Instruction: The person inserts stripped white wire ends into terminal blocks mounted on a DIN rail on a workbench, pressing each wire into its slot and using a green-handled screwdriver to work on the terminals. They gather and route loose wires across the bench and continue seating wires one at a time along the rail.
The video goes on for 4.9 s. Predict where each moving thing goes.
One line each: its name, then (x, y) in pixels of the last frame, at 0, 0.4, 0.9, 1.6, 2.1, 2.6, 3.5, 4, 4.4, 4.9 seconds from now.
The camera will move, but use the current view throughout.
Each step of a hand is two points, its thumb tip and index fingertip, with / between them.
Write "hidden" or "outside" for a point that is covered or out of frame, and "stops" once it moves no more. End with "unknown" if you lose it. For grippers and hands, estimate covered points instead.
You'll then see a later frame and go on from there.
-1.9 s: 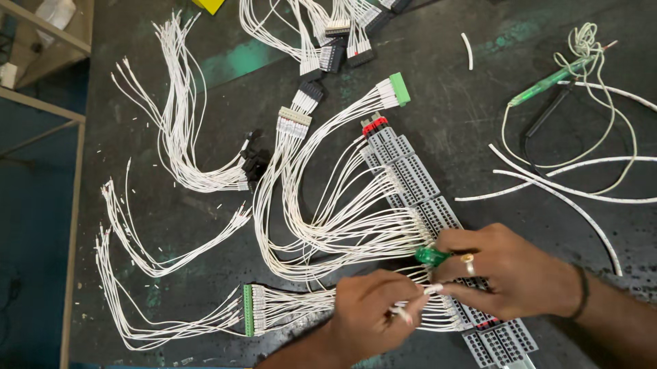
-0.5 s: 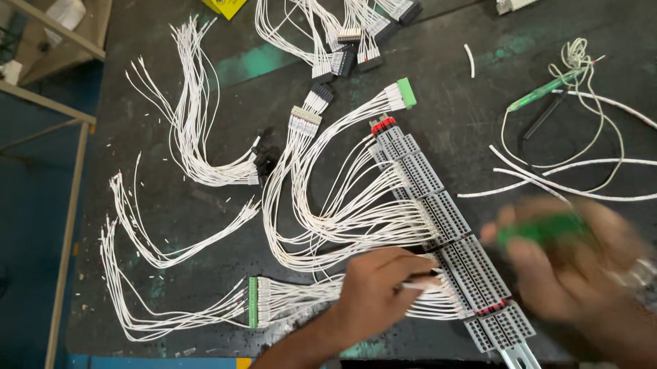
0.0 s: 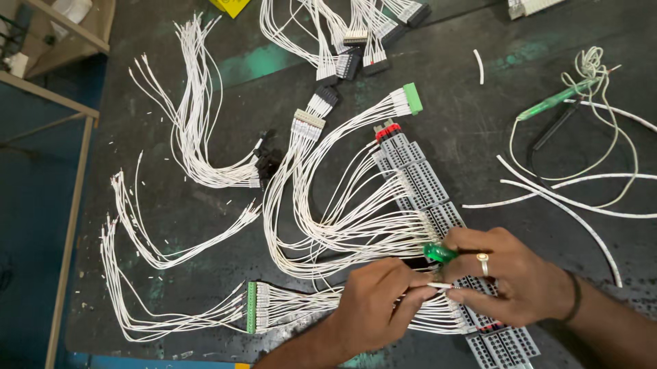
green-handled screwdriver: (439, 254) (440, 249) (468, 245) (432, 286) (461, 302) (527, 236) (523, 253) (521, 263) stops
white wire harness with green connector: (310, 303) (304, 304) (337, 293) (324, 287) (317, 359) outside outside outside outside hidden
left hand: (427, 293)/(422, 283) (427, 288)/(421, 282) (423, 302)/(421, 299) (428, 299)/(419, 292) (433, 285)/(425, 279) (438, 335)/(426, 266) (330, 298)/(330, 277) (337, 270)/(341, 239) (326, 286)/(331, 267) (336, 299)/(340, 304)
right hand: (456, 298)/(449, 283) (453, 290)/(445, 275) (468, 266)/(474, 217) (443, 310)/(419, 300) (455, 297)/(467, 285) (497, 223)/(503, 201) (482, 202)/(488, 186) (491, 205)/(497, 187) (500, 214)/(508, 204) (526, 199)/(523, 187)

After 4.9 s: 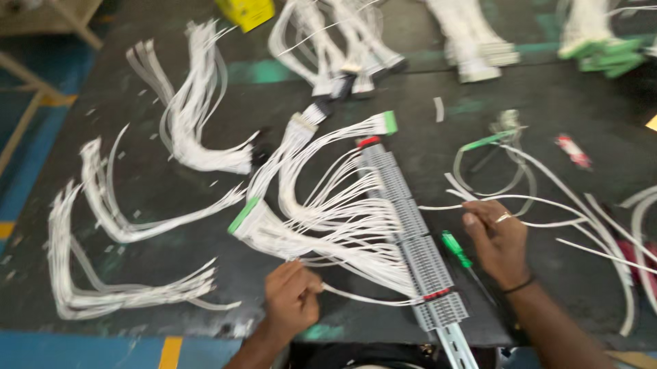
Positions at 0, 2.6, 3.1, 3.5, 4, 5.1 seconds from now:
white wire harness with black connector: hidden hidden outside (513, 48) (298, 308) (338, 205)
right hand: (469, 214)/(467, 205) outside outside (244, 287)/(205, 227) (276, 274)/(334, 151) (549, 203)/(521, 224)

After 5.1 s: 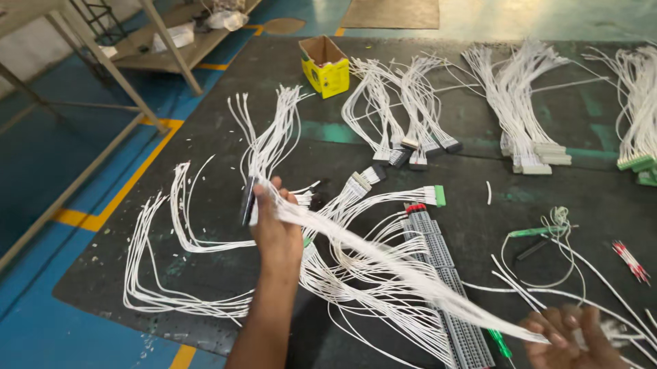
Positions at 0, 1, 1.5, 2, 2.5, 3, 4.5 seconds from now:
white wire harness with black connector: (385, 261) outside outside outside (388, 361) stops
left hand: (266, 189)/(275, 184) (430, 306)/(434, 281) (418, 312)/(424, 298) (420, 295)/(425, 283) (412, 278)/(410, 253) (407, 281)/(409, 256) (413, 287)/(413, 257)
right hand: (602, 309)/(570, 324) (468, 282)/(445, 269) (455, 289)/(442, 276) (448, 292)/(436, 273) (445, 295)/(434, 275) (445, 296)/(435, 277) (440, 296)/(429, 275)

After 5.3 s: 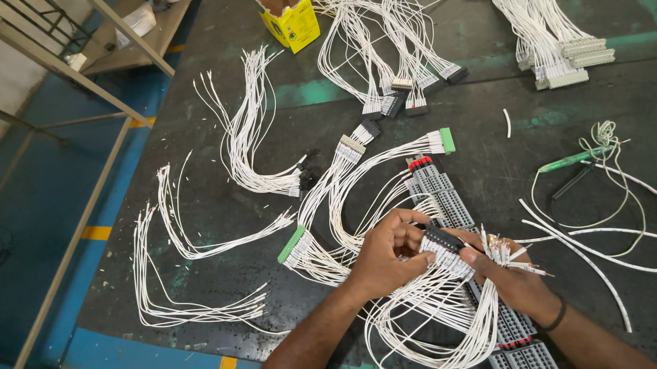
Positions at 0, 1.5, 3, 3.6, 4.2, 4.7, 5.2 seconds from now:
white wire harness with black connector: (416, 343) (416, 346) (418, 353) (419, 356) (419, 356) (421, 358) (390, 307)
left hand: (432, 257)/(425, 220) (438, 263)/(428, 220) (446, 270)/(423, 210) (445, 270)/(415, 206) (447, 271)/(410, 202) (452, 276)/(411, 201) (376, 227)/(348, 197)
right hand: (465, 253)/(450, 236) (464, 252)/(449, 235) (471, 250)/(454, 234) (472, 250)/(453, 235) (472, 251)/(455, 234) (473, 252)/(454, 234) (525, 235)/(485, 207)

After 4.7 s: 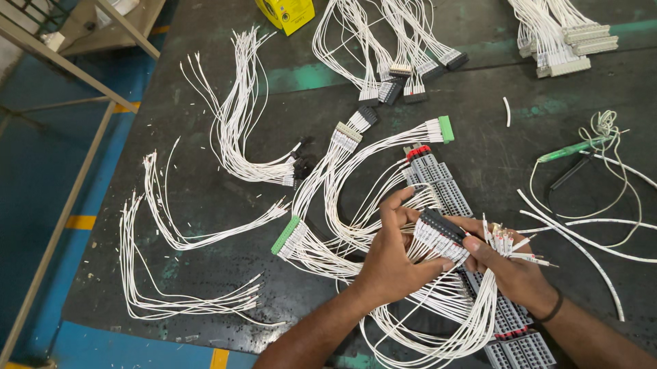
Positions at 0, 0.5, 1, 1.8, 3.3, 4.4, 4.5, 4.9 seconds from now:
white wire harness with black connector: (416, 346) (386, 296) (350, 264) (330, 248) (321, 249) (323, 245) (324, 246) (314, 242)
left hand: (449, 264)/(408, 188) (372, 214)/(343, 183) (466, 305)/(473, 274) (464, 311)/(459, 280) (468, 299)/(443, 286) (455, 295)/(449, 284) (453, 295)/(445, 287) (449, 296)/(434, 285)
right hand: (469, 240)/(451, 223) (523, 222)/(483, 194) (457, 278)/(433, 231) (471, 265)/(459, 267) (590, 267)/(471, 217) (480, 297)/(486, 286) (478, 297)/(486, 286) (513, 286)/(515, 248)

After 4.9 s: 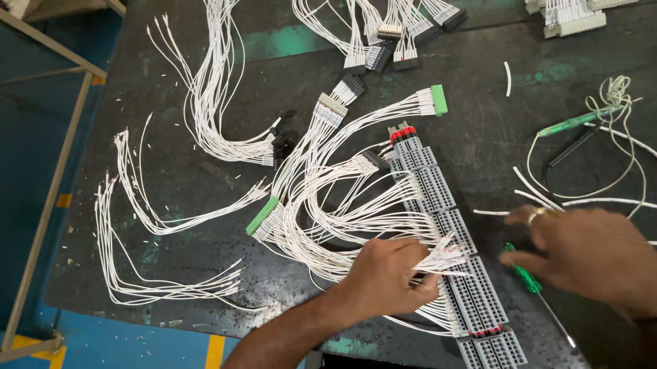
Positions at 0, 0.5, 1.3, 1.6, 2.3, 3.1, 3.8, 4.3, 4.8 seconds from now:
green-handled screwdriver: (534, 287) (501, 226) (462, 257) (570, 218) (462, 243) (482, 265) (466, 276) (455, 298) (456, 269)
left hand: (434, 279)/(420, 267) (434, 278)/(425, 269) (443, 274)/(438, 258) (439, 275)/(438, 256) (436, 288)/(431, 273) (424, 329)/(426, 298) (431, 325)/(429, 297) (434, 324)/(440, 298) (433, 311)/(440, 286)
right hand: (501, 265)/(505, 226) (507, 243)/(518, 187) (466, 262)/(467, 238) (546, 221)/(551, 211) (463, 286)/(460, 273) (472, 293)/(476, 236) (467, 296)/(467, 258) (460, 326)/(440, 309) (471, 297)/(462, 283)

